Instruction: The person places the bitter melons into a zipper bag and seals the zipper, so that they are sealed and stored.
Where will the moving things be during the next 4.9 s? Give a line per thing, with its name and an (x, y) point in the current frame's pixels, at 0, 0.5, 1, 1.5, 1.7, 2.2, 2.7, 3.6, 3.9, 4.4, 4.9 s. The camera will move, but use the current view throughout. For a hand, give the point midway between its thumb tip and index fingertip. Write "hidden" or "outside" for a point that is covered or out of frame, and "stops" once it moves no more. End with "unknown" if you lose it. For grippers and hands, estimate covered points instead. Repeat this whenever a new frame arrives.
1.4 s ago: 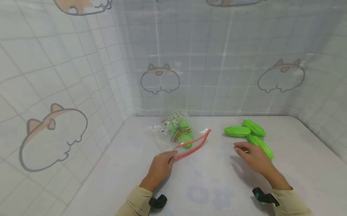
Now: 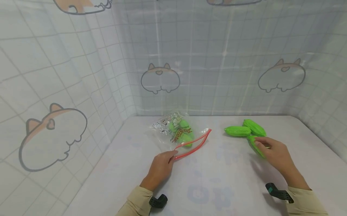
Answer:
green toy bitter melon: (256, 146) (256, 146) (256, 146) (260, 146) (261, 146) (262, 145) (260, 143) (253, 143) (250, 143) (244, 144) (239, 147)
right hand: (250, 141) (259, 141) unknown

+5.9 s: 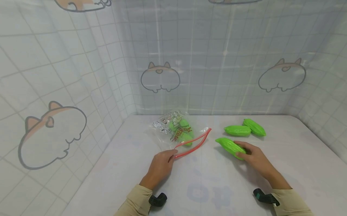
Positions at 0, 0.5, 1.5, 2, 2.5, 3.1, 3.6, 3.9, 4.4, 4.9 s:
green toy bitter melon: (232, 148) (227, 149) (209, 150) (203, 150) (198, 151) (194, 151) (192, 151) (191, 150) stops
right hand: (229, 148) (225, 149) (206, 150) (200, 151) (195, 152) (190, 154) (188, 153) stops

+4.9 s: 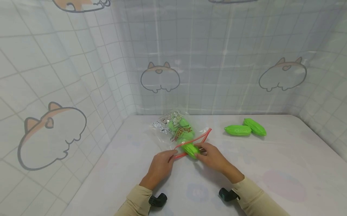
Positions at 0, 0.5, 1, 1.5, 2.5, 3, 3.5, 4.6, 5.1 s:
green toy bitter melon: (190, 149) (190, 149) (188, 148) (186, 147) (182, 144) stops
right hand: (188, 151) (191, 157) (188, 159) (184, 157) (180, 158) (181, 161) (179, 159) (179, 158) (191, 152)

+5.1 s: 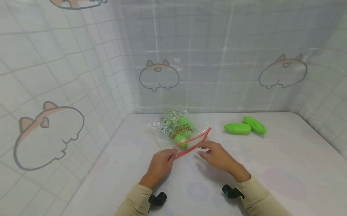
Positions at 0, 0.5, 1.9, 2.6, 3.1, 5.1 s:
right hand: (191, 151) (204, 145) (231, 130) (237, 126) (236, 127) (235, 130)

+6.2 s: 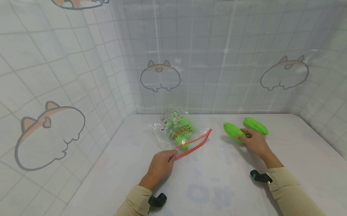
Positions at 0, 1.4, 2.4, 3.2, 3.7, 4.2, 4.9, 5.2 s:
green toy bitter melon: (235, 133) (230, 135) (222, 139) (218, 143) (211, 146) (206, 147) (203, 147) (202, 147)
right hand: (233, 134) (228, 136) (219, 140) (216, 144) (211, 148) (206, 149) (203, 149) (201, 149)

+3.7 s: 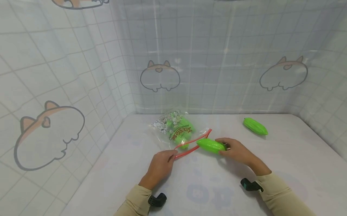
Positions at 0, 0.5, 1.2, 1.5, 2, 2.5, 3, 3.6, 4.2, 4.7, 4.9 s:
green toy bitter melon: (211, 146) (206, 147) (203, 147) (202, 147) (201, 147) (201, 146) (199, 146) (198, 146) (196, 145) stops
right hand: (211, 148) (206, 149) (203, 149) (201, 149) (200, 149) (199, 148) (197, 148) (195, 148) (193, 148) stops

